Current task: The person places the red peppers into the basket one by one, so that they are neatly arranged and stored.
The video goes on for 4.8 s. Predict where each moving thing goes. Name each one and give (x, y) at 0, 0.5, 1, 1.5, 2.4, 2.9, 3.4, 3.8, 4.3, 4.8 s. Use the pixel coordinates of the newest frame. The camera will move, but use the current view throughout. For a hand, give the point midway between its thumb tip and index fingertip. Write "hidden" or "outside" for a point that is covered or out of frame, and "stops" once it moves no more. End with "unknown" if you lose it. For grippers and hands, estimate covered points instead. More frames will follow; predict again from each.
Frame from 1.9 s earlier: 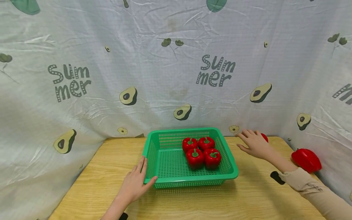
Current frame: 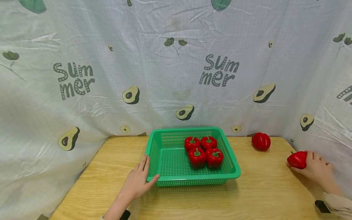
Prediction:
red bell pepper: (300, 160) (280, 153) (256, 147) (235, 142) (196, 134) (183, 134) (176, 138) (175, 139) (176, 140) (176, 145)
right hand: (296, 162) (278, 153) (252, 147) (229, 143) (191, 134) (178, 133) (171, 136) (170, 137) (171, 138) (171, 142)

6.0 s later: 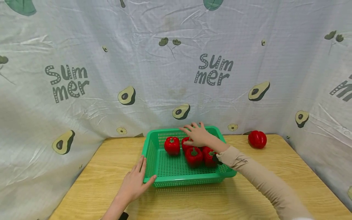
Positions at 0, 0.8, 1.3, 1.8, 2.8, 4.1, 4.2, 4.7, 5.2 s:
red bell pepper: (257, 139) (257, 139) (257, 139) (256, 139) (257, 142) (246, 144) (244, 144) (227, 143) (202, 147)
right hand: (179, 136) (227, 135) (250, 133) (251, 134) (251, 141) (240, 144) (237, 144) (218, 144) (194, 150)

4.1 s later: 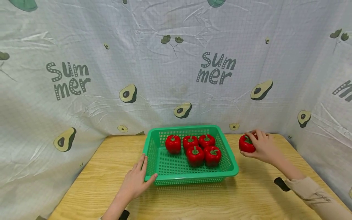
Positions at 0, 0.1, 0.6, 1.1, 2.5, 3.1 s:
red bell pepper: (248, 144) (246, 144) (229, 143) (203, 147) (177, 156) hidden
right hand: (241, 143) (239, 143) (220, 144) (196, 150) (171, 161) unknown

